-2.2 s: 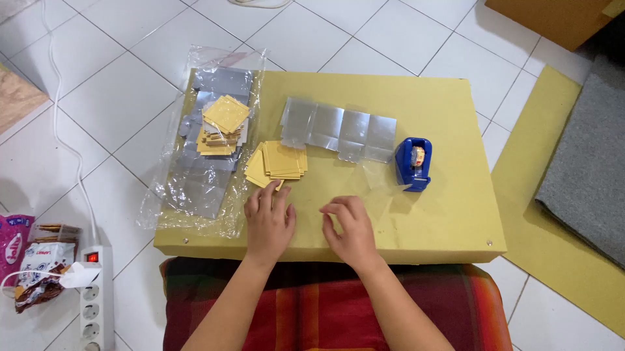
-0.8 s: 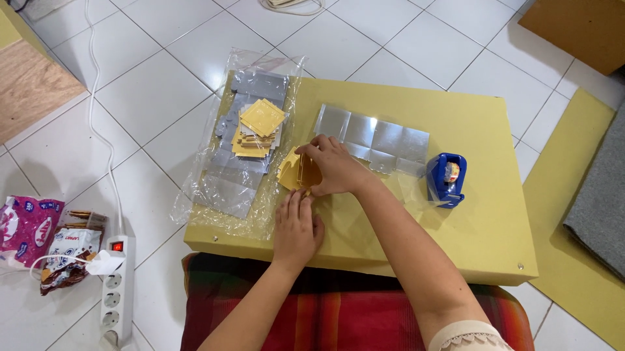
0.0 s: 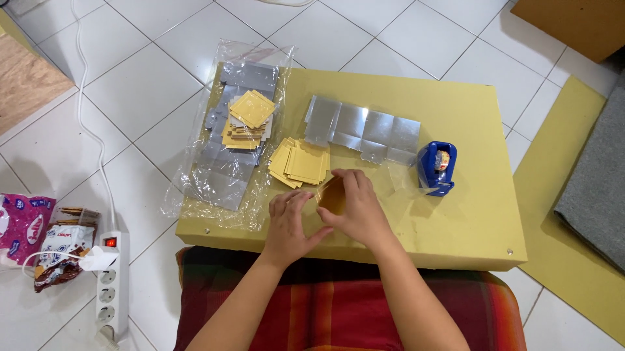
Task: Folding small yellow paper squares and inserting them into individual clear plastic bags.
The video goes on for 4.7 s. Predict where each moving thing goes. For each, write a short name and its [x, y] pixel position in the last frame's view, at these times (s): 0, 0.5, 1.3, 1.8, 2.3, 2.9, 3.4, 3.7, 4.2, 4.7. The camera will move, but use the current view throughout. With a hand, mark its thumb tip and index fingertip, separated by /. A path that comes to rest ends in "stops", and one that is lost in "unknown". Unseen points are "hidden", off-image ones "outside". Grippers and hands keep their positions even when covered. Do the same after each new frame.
yellow paper square with white back: [331, 193] [349, 217] [349, 208] [349, 206] stops
left hand: [332, 228]/[311, 193] [334, 228]/[335, 200] [327, 223]/[333, 220] stops
right hand: [321, 213]/[334, 173] [374, 213]/[365, 200] [368, 224]/[362, 223] [365, 228]/[361, 224] [360, 223]/[360, 222] [360, 220]/[360, 220] [359, 220]/[360, 221] [358, 220]/[360, 221] [357, 219]/[359, 219] [355, 219]/[356, 218]

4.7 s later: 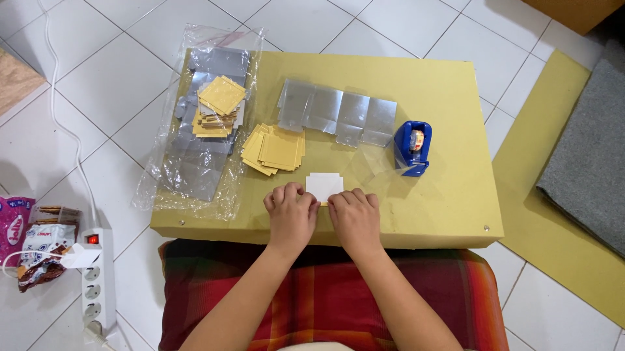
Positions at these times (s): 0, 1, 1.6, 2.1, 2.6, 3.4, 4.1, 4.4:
yellow paper square with white back: [324, 188] [324, 189] [324, 197] [321, 206] [317, 210] [320, 214] stops
left hand: [316, 205]/[310, 207] [313, 212]/[308, 212] [307, 214]/[308, 208] [310, 208]/[307, 202] stops
right hand: [332, 204]/[333, 203] [334, 209]/[329, 207] [320, 221]/[317, 215] [328, 219]/[323, 207] [326, 206]/[320, 193] [328, 209]/[331, 196] [332, 200]/[334, 199] [329, 199]/[333, 199]

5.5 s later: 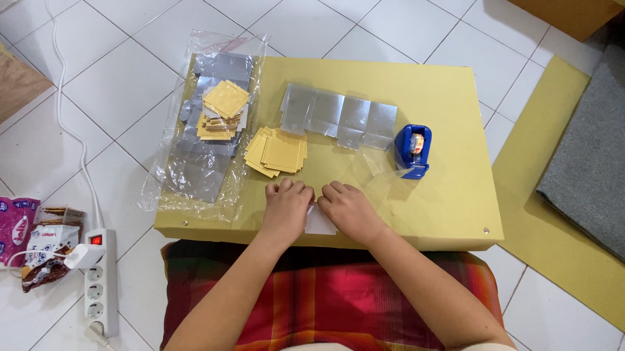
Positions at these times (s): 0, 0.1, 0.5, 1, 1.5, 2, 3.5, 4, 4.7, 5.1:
left hand: [306, 204]/[308, 204] [306, 204]/[308, 205] [308, 206]/[311, 206] [305, 206]/[309, 205] [324, 208]/[322, 200] [312, 202]/[310, 202] [309, 206]/[310, 204] [311, 210]/[315, 206] [316, 209]/[316, 210] [316, 201]/[316, 202]
right hand: [327, 203]/[329, 207] [327, 204]/[330, 209] [328, 206]/[330, 209] [334, 208]/[327, 207] [342, 209]/[332, 201] [338, 202]/[337, 196] [333, 203]/[335, 202] [331, 201]/[335, 206] [332, 202]/[337, 210] [334, 198]/[337, 205]

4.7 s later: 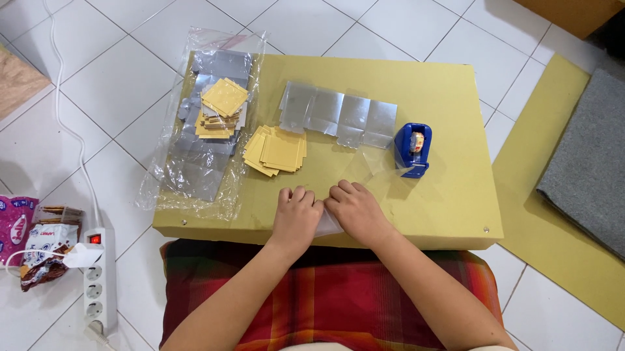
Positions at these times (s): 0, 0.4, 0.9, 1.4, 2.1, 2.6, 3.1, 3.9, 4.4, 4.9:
yellow paper square with white back: [327, 221] [327, 215] [324, 205] [321, 193] [319, 185] [318, 186] [317, 187] [319, 192] stops
left hand: [315, 208]/[315, 209] [315, 200]/[316, 201] [312, 191]/[315, 191] [311, 179]/[314, 178] [310, 171]/[312, 169] [310, 173]/[310, 174] [309, 173]/[312, 174] [311, 192]/[305, 191] [312, 185]/[307, 180] [306, 185]/[308, 173]
right hand: [331, 201]/[336, 209] [333, 197]/[336, 204] [327, 187]/[335, 195] [329, 178]/[329, 180] [329, 170]/[327, 172] [329, 170]/[330, 176] [325, 172]/[330, 179] [325, 180]/[323, 168] [324, 183]/[322, 175] [323, 183]/[322, 176]

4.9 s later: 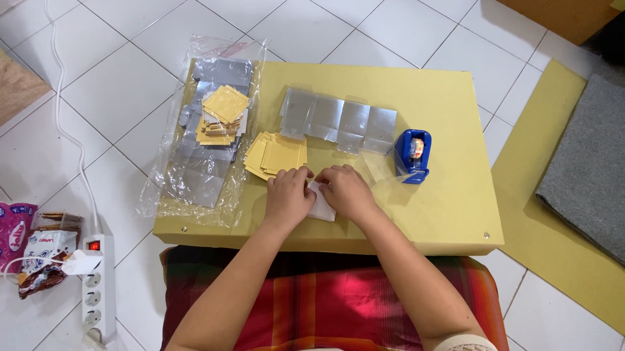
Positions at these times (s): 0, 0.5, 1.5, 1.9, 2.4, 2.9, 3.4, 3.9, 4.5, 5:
left hand: [307, 191]/[308, 178] [311, 187]/[309, 183] [310, 188]/[310, 189] [312, 187]/[313, 187] [315, 189]/[312, 191] [316, 191]/[315, 192] [316, 191]/[314, 193] [315, 191]/[313, 192] [306, 189]/[307, 190] [305, 196]/[305, 194]
right hand: [324, 189]/[322, 182] [326, 187]/[324, 185] [330, 191]/[330, 193] [333, 187]/[334, 189] [329, 189]/[334, 194] [330, 191]/[334, 197] [331, 190]/[336, 196] [331, 192]/[335, 198] [334, 195]/[328, 180] [351, 199]/[329, 190]

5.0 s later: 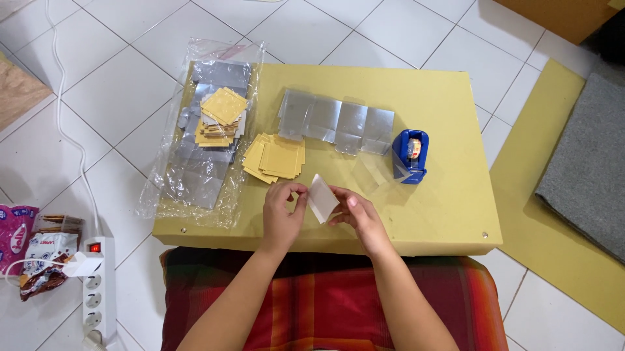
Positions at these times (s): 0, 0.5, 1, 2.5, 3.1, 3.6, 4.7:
yellow paper square with white back: [322, 199] [318, 204] [321, 200] [355, 217] [397, 212] [396, 203] [377, 178]
clear plastic box: [381, 173] [381, 173] [381, 173] [381, 173] [377, 170] [354, 146] [353, 161]
left hand: [304, 195]/[304, 193] [305, 195]/[304, 194] [307, 193]/[309, 191] [337, 236]/[329, 178] [383, 194]/[352, 151] [362, 165]/[337, 154] [343, 166]/[330, 161]
right hand: [349, 196]/[328, 188] [327, 211]/[317, 195] [326, 223]/[324, 187] [359, 242]/[379, 202] [401, 232]/[420, 215] [402, 213]/[419, 197] [372, 188]/[400, 173]

